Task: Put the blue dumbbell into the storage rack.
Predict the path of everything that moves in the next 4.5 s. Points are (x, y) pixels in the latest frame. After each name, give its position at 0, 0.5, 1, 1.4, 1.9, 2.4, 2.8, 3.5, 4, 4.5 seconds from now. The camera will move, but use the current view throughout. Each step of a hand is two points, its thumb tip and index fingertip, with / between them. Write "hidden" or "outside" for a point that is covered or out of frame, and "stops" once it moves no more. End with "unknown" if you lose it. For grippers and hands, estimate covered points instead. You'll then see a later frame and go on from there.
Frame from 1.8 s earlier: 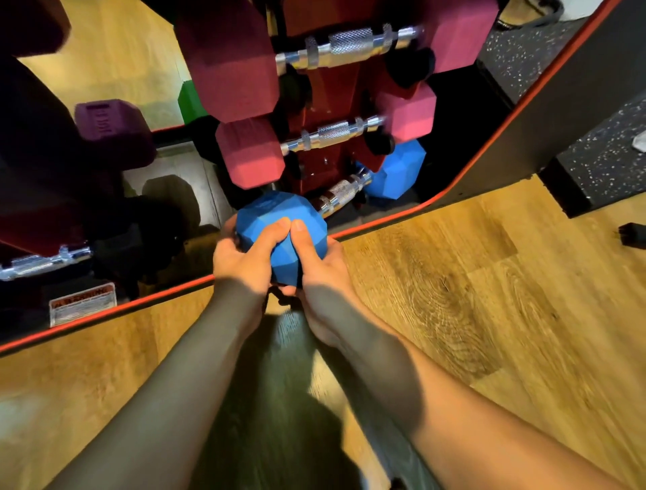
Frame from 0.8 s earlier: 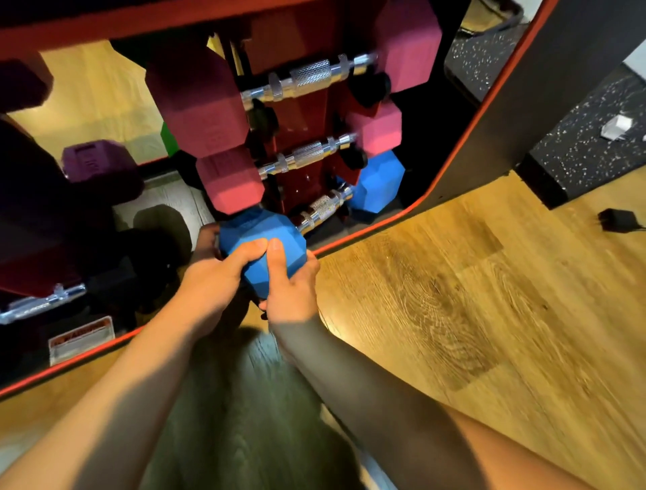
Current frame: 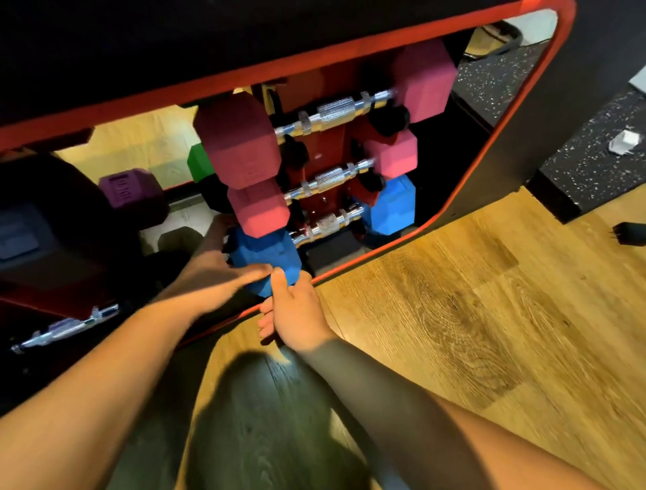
left hand: (272, 262)/(251, 220) (272, 259)/(246, 218) (272, 257)/(247, 220) (271, 255)/(231, 219) (321, 259)/(241, 239) (315, 251)/(237, 243) (311, 251)/(242, 249) (312, 250)/(258, 245) (311, 250)/(249, 238) (312, 250)/(249, 241)
right hand: (276, 268)/(280, 280) (277, 264)/(278, 274) (283, 264)/(279, 275) (347, 240)/(349, 239) (361, 236)/(406, 178) (355, 227)/(399, 175) stops

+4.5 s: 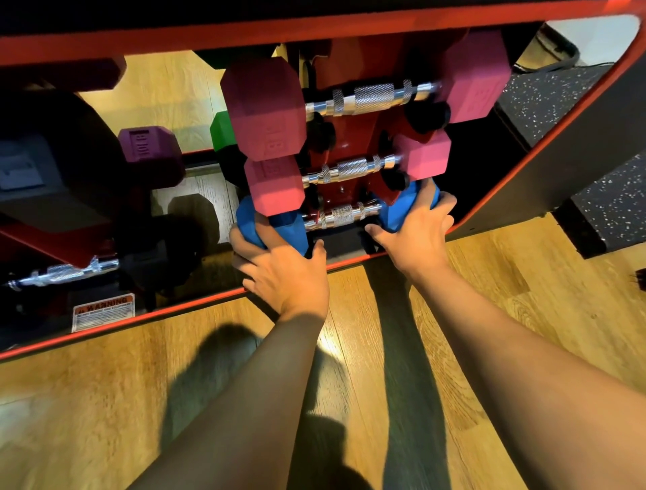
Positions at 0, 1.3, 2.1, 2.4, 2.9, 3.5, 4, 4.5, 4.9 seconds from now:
left hand: (320, 239)/(258, 219) (322, 241)/(263, 217) (326, 187)/(282, 208) (328, 197)/(256, 167) (329, 195)/(251, 154) (358, 132)/(258, 160) (345, 118)/(296, 154) (346, 113)/(298, 156) (344, 118)/(291, 151)
right hand: (370, 223)/(424, 176) (364, 221)/(428, 176) (381, 171)/(430, 160) (388, 173)/(433, 151) (389, 176)/(425, 188) (425, 119)/(548, 82) (414, 98)/(470, 78) (413, 96)/(473, 84) (415, 100)/(468, 115)

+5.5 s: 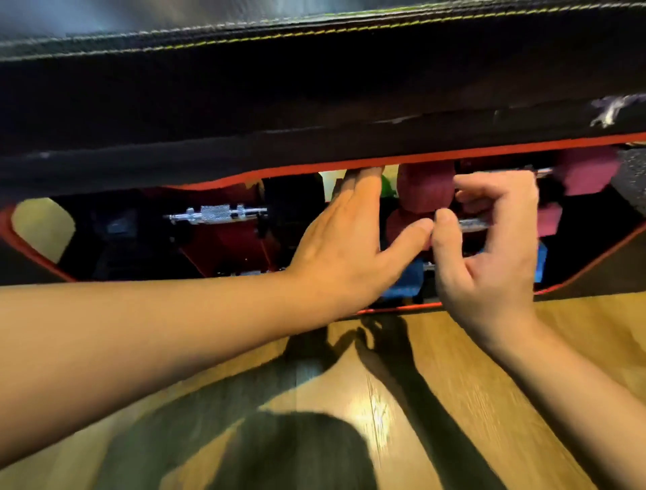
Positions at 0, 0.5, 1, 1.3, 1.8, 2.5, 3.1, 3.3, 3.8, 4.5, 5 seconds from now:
left hand: (427, 218)/(396, 179) (161, 241)/(153, 218) (193, 241)/(103, 200) (183, 235)/(99, 197) (184, 235)/(97, 200) (194, 246)/(93, 216) (232, 301)/(166, 263) (230, 297)/(172, 264) (226, 293)/(178, 268) (226, 293)/(175, 262) (227, 294)/(174, 259)
right hand: (447, 208)/(458, 182) (254, 263)/(293, 200) (244, 229)/(324, 182) (250, 226)/(324, 184) (248, 225)/(327, 195) (239, 224)/(330, 187) (266, 294)/(312, 250) (271, 291)/(314, 244) (277, 288)/(317, 244) stops

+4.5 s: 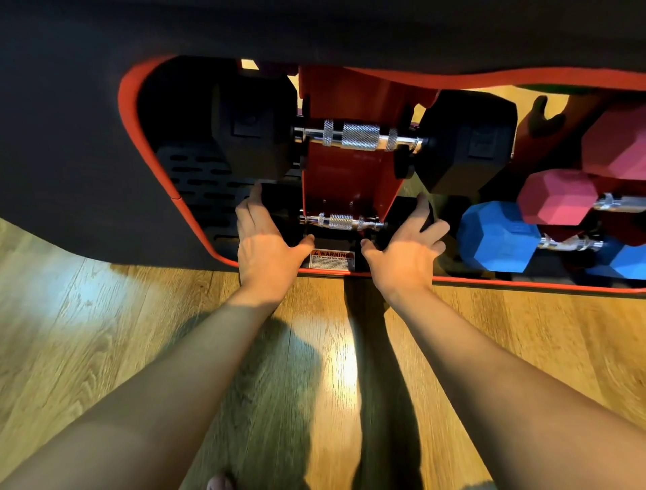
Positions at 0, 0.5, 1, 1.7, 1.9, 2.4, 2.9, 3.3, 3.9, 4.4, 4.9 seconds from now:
left hand: (310, 234)/(258, 189) (311, 236)/(258, 185) (311, 237)/(258, 185) (310, 237)/(257, 187) (310, 237)/(257, 188) (311, 237)/(258, 187) (311, 237)/(256, 187) (320, 233)/(255, 184) (322, 163)/(210, 105) (312, 161)/(217, 105) (314, 161)/(216, 103)
right hand: (367, 238)/(424, 195) (366, 238)/(424, 196) (368, 237)/(425, 195) (368, 237)/(426, 196) (366, 237)/(424, 194) (367, 237)/(425, 195) (365, 238)/(424, 193) (356, 230)/(427, 196) (394, 161)/(511, 137) (398, 160)/(506, 117) (397, 159)/(512, 118)

